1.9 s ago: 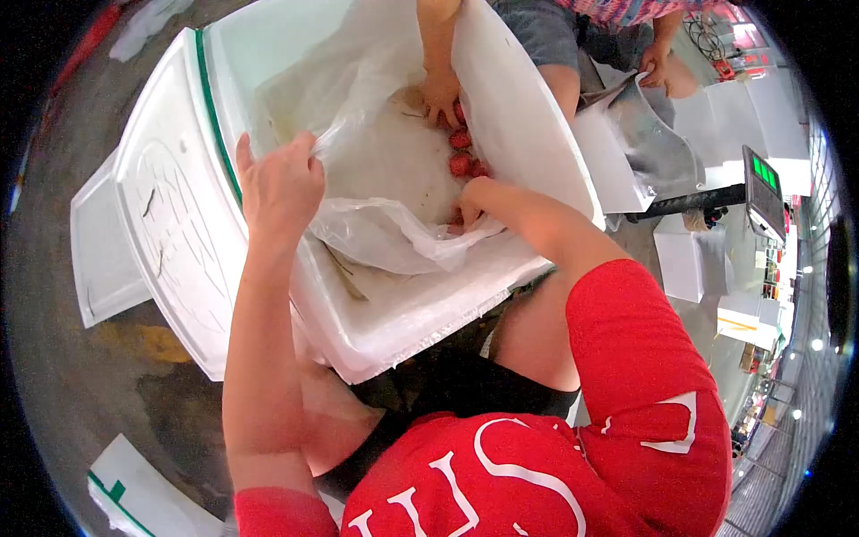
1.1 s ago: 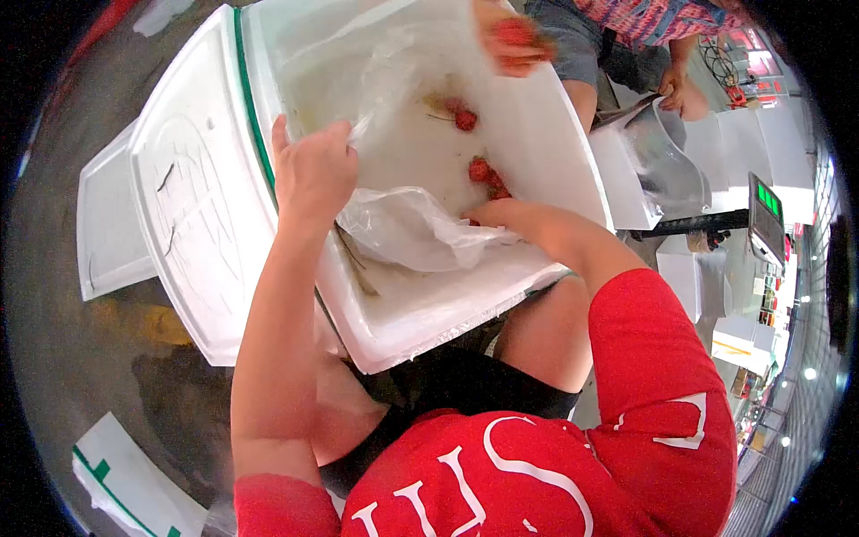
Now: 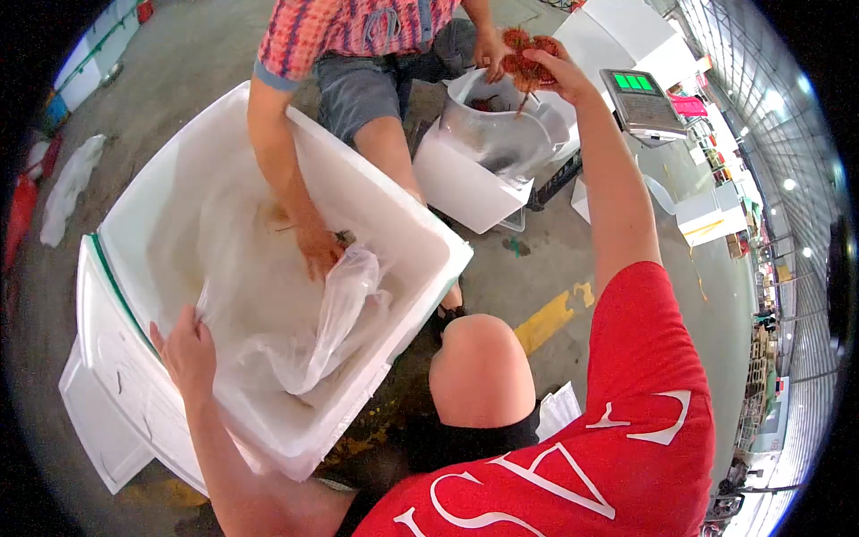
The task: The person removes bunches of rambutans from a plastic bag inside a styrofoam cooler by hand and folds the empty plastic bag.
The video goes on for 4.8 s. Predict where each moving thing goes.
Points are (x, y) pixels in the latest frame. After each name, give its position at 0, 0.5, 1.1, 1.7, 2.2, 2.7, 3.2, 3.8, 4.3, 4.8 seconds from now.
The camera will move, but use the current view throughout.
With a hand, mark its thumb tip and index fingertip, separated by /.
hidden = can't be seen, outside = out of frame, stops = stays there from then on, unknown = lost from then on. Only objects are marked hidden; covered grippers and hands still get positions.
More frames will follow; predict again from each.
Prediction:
clear plastic bag: (289, 295) (278, 320) (243, 323) (262, 281) (266, 297) (248, 300) (239, 307) (259, 337) (263, 330) (271, 314)
rambutan with long stem: hidden hidden (272, 376) (239, 376) (489, 70) hidden hidden hidden hidden hidden
small rambutan cluster: (299, 214) (299, 214) (299, 214) (299, 214) (299, 214) (299, 214) (343, 242) hidden hidden hidden
left hand: (196, 324)/(195, 312) (195, 319)/(194, 313) (189, 308)/(194, 312) (190, 309)/(193, 309) (189, 309)/(193, 316) (189, 307)/(194, 323) (188, 308)/(194, 327) (190, 323)/(190, 331) (189, 325)/(187, 325) (193, 323)/(188, 322)
right hand: (525, 51)/(532, 41) (375, 114)/(374, 116) (280, 378)/(278, 381) (282, 357)/(289, 359) (526, 82)/(521, 81) (241, 227)/(247, 222) (341, 253)/(342, 248) (322, 197)/(313, 192) (342, 296)/(348, 283) (350, 234)/(361, 223)

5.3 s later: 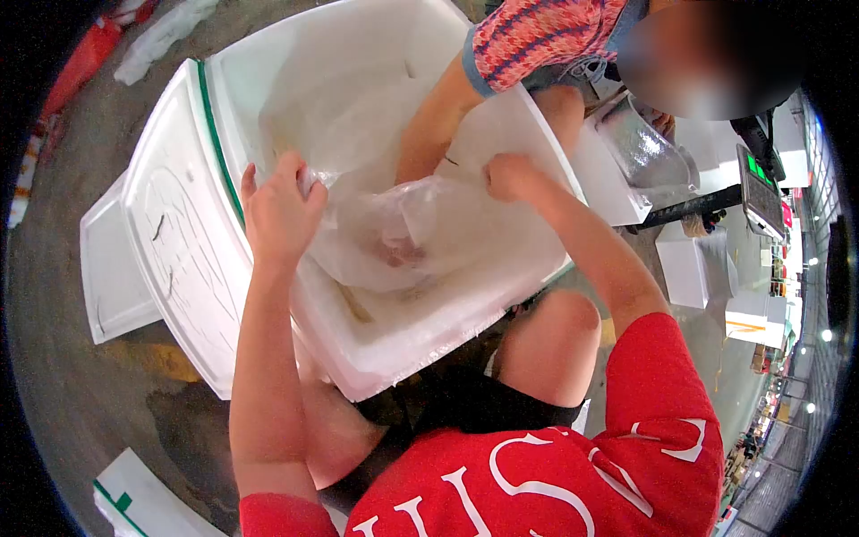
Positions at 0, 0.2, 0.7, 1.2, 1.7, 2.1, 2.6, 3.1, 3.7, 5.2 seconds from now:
clear plastic bag: (389, 208) (390, 209) (399, 205) (395, 186) (382, 169) (384, 196) (377, 211) (397, 209) (399, 211) (449, 287)
red rambutan: hidden hidden hidden hidden (450, 114) (431, 117) (415, 100) (614, 89) (665, 119) hidden
left hand: (311, 183)/(302, 174) (310, 182)/(302, 176) (314, 184)/(303, 176) (315, 185)/(302, 173) (334, 208)/(336, 205) (321, 210)/(316, 207) (329, 194)/(318, 192) (320, 190)/(314, 196) (328, 194)/(313, 198) unknown
right hand: (499, 186)/(501, 186) (493, 195)/(491, 193) (505, 182)/(504, 179) (496, 183)/(497, 183) (366, 305)/(359, 297) (428, 107)/(438, 109) (419, 117)/(421, 107) (627, 97)/(620, 81) (668, 107)/(663, 98) (726, 169)/(720, 151)

